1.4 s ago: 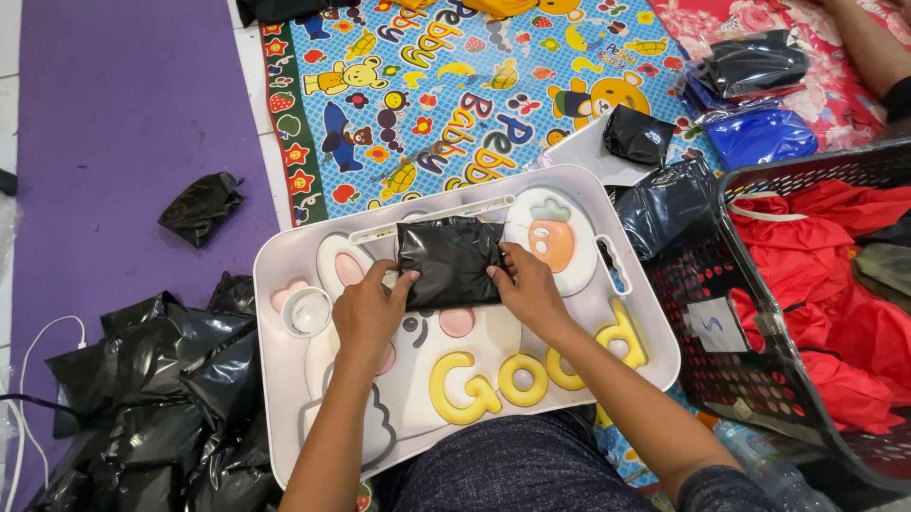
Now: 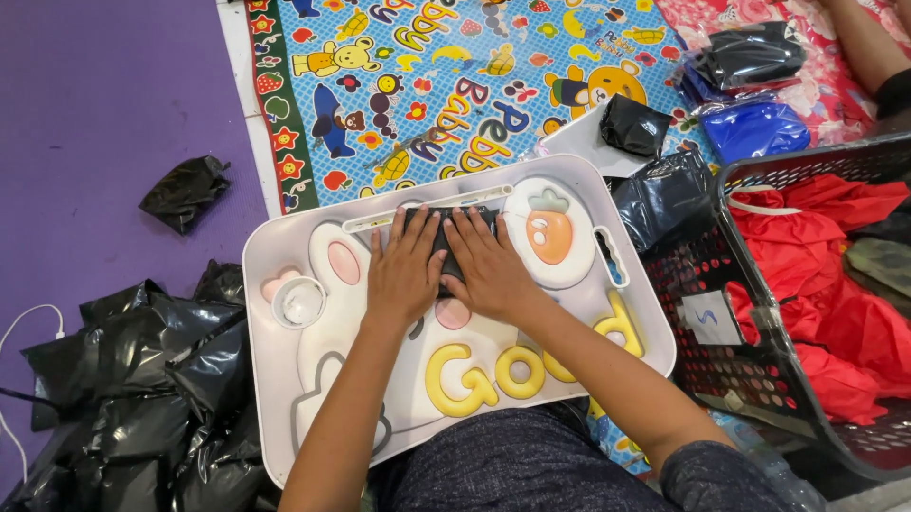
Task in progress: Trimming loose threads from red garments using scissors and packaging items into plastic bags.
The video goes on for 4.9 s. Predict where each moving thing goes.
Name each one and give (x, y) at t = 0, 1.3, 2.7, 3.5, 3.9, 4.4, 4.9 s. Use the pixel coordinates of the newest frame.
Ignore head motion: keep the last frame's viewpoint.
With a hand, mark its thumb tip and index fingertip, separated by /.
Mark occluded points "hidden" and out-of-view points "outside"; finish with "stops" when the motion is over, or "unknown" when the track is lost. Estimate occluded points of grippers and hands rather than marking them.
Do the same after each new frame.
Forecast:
black plastic package: (447, 242) (447, 240) (399, 273) hidden hidden hidden hidden
left hand: (440, 252)/(436, 216) (441, 248)/(435, 214) (367, 270)/(355, 278) (178, 434)/(161, 430) unknown
right hand: (443, 279)/(447, 224) (443, 278)/(445, 223) (457, 298)/(453, 236) (496, 355)/(494, 306) (526, 350)/(528, 314) (797, 289)/(808, 272) outside

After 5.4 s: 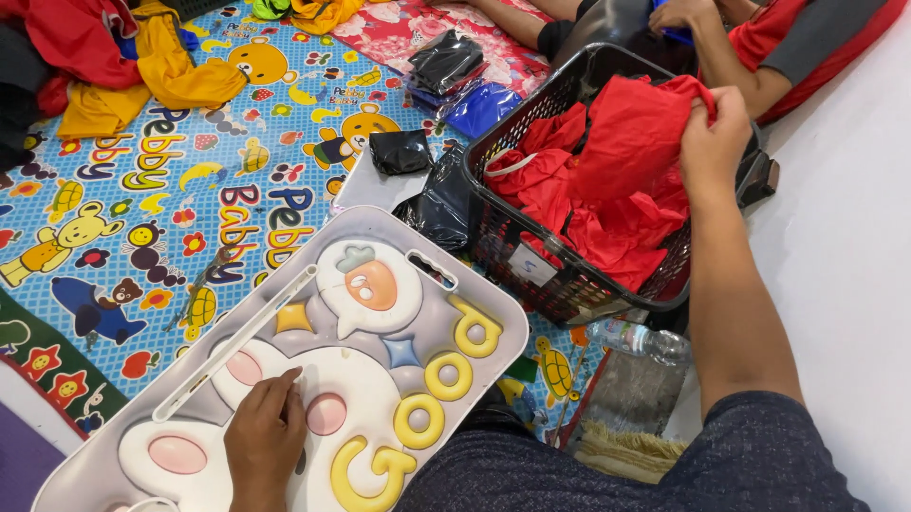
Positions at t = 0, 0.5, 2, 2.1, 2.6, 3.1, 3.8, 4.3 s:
red fabric cover with black elastic trim: (633, 142) (612, 186) (213, 380) (213, 379) (193, 396) (200, 392) (230, 391) (203, 400)
left hand: (291, 397)/(296, 373) (285, 400)/(289, 377) (133, 469)/(117, 449) (125, 474)/(111, 453) outside/(26, 503) (125, 455)/(77, 438) (261, 351)/(256, 336) (254, 355)/(254, 333)
right hand: (685, 112)/(688, 111) (660, 117)/(661, 110) (347, 346)/(342, 332) (349, 342)/(350, 319) (352, 348)/(342, 330) (361, 339)/(357, 324) (372, 312)/(385, 309) (339, 357)/(330, 322)

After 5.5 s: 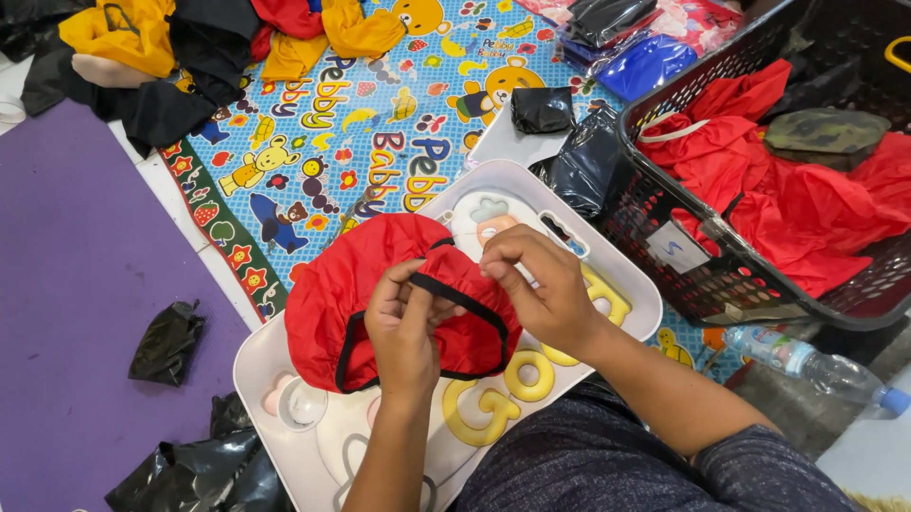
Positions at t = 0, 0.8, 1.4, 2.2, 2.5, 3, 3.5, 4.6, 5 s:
red fabric cover with black elastic trim: (391, 299) (385, 301) (383, 304) (395, 300) (399, 297) (404, 296) (394, 299) (377, 320) (367, 326)
left hand: (427, 280)/(426, 265) (442, 284)/(439, 270) (477, 295)/(461, 251) (432, 275)/(437, 261) (422, 272)/(421, 255) (413, 274)/(412, 255) (412, 272)/(412, 258) (399, 277)/(394, 260) (392, 280)/(387, 270)
right hand: (483, 265)/(478, 264) (460, 284)/(458, 281) (475, 274)/(476, 275) (641, 185)/(613, 190) (635, 251)/(613, 257) (645, 280)/(626, 281) (646, 317)/(629, 312) (648, 302)/(637, 292) (635, 268)/(628, 259)

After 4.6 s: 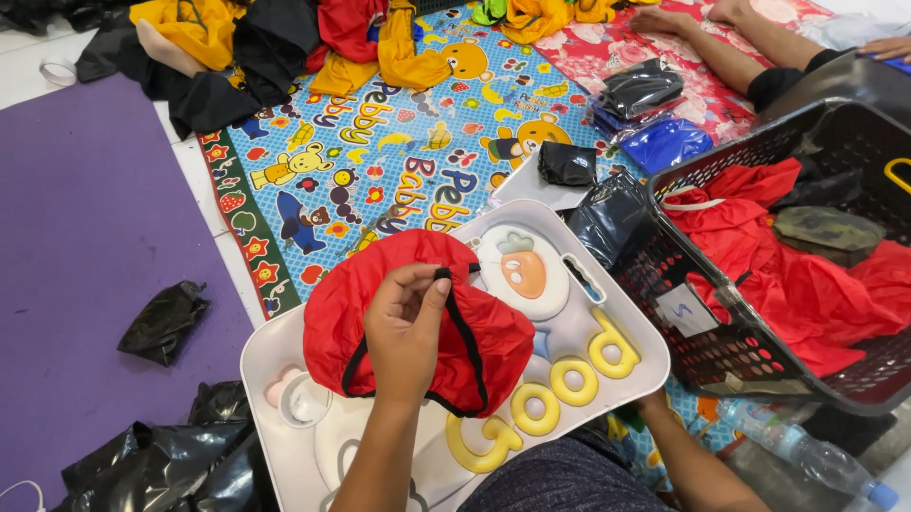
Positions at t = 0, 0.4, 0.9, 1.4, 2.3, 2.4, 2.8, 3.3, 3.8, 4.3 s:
red fabric cover with black elastic trim: (416, 320) (407, 324) (405, 332) (405, 331) (398, 341) (398, 340) (398, 342) (407, 336) (413, 326) (429, 327)
pink-handled scissors: hidden hidden (635, 268) (580, 293) (541, 324) (542, 323) (570, 298) (540, 275) (512, 261) (526, 243)
left hand: (444, 283)/(441, 267) (438, 284)/(435, 274) (432, 291)/(426, 284) (429, 292)/(422, 286) (422, 298)/(415, 286) (422, 298)/(415, 287) (418, 295)/(410, 286) (451, 299)/(438, 271) (471, 306)/(469, 296) (419, 287)/(437, 300)
right hand: (645, 357)/(634, 346) (634, 324)/(627, 314) (643, 302)/(640, 291) (596, 360)/(607, 310) (580, 382)/(579, 339) (580, 382)/(580, 340) (602, 368)/(596, 331) (525, 358)/(538, 317) (495, 328)/(516, 300) (540, 302)/(529, 285)

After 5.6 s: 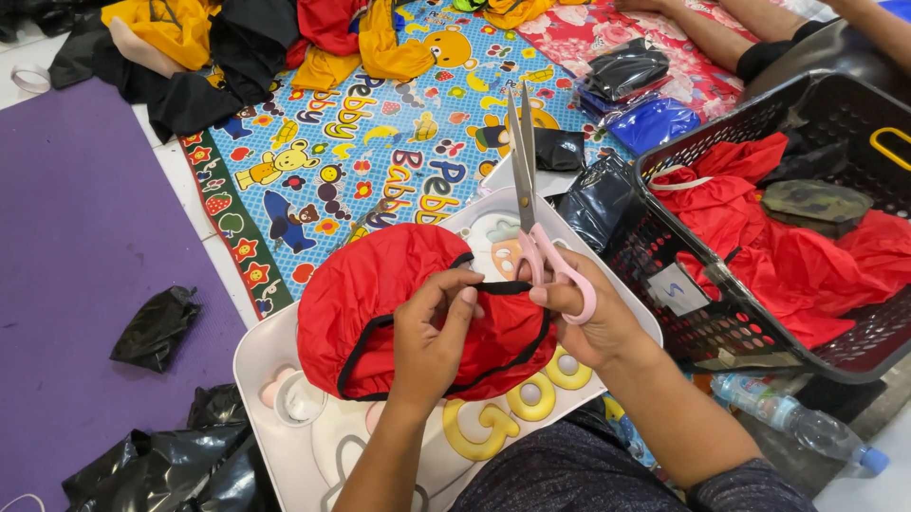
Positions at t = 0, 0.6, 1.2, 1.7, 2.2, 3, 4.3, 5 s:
red fabric cover with black elastic trim: (420, 310) (419, 310) (410, 312) (403, 317) (403, 319) (411, 318) (420, 308) (422, 311)
pink-handled scissors: (530, 225) (527, 221) (557, 264) (546, 301) (549, 294) (553, 288) (519, 234) (579, 234)
left hand: (477, 291)/(489, 281) (482, 296)/(487, 308) (433, 286)/(445, 288) (406, 283)/(424, 268) (414, 285)/(426, 278) (423, 282)/(434, 274) (475, 296)/(487, 295) (460, 294)/(449, 243)
right hand: (533, 294)/(526, 269) (528, 286)/(522, 265) (558, 343)/(579, 301) (602, 355)/(597, 313) (614, 346)/(607, 304) (641, 330)/(625, 296) (519, 268)/(533, 268) (523, 290)/(548, 278)

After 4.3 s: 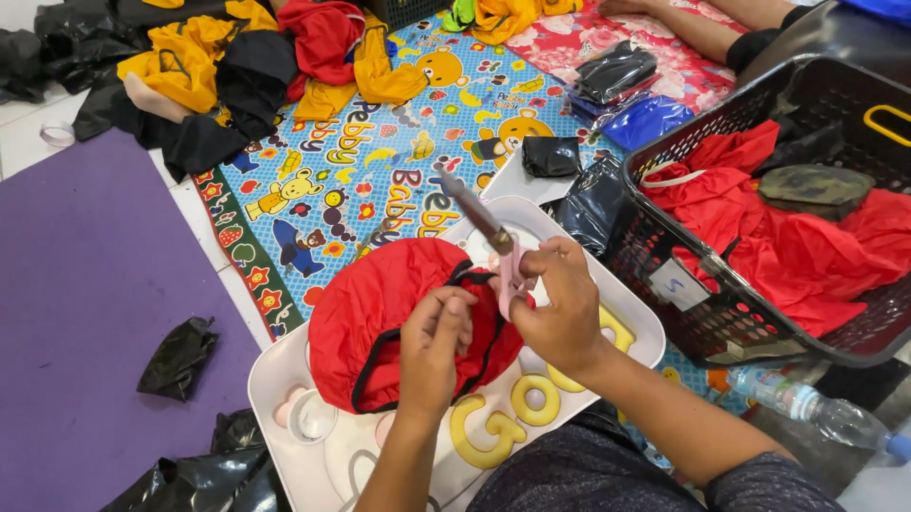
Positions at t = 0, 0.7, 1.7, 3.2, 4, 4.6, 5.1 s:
red fabric cover with black elastic trim: (410, 321) (414, 324) (399, 324) (399, 322) (410, 326) (389, 342) (380, 344)
pink-handled scissors: (500, 242) (558, 237) (460, 253) (466, 255) (537, 248) (530, 289) (518, 299)
left hand: (463, 305)/(476, 304) (449, 305)/(436, 256) (454, 307)/(447, 267) (467, 302)/(461, 295) (451, 297)/(444, 281) (401, 301)/(390, 283) (400, 306)/(389, 289)
right hand: (504, 275)/(515, 274) (510, 296)/(533, 282) (479, 296)/(490, 290) (489, 294)/(496, 288) (526, 321)/(549, 287) (553, 315)/(556, 297) (546, 330)/(549, 311)

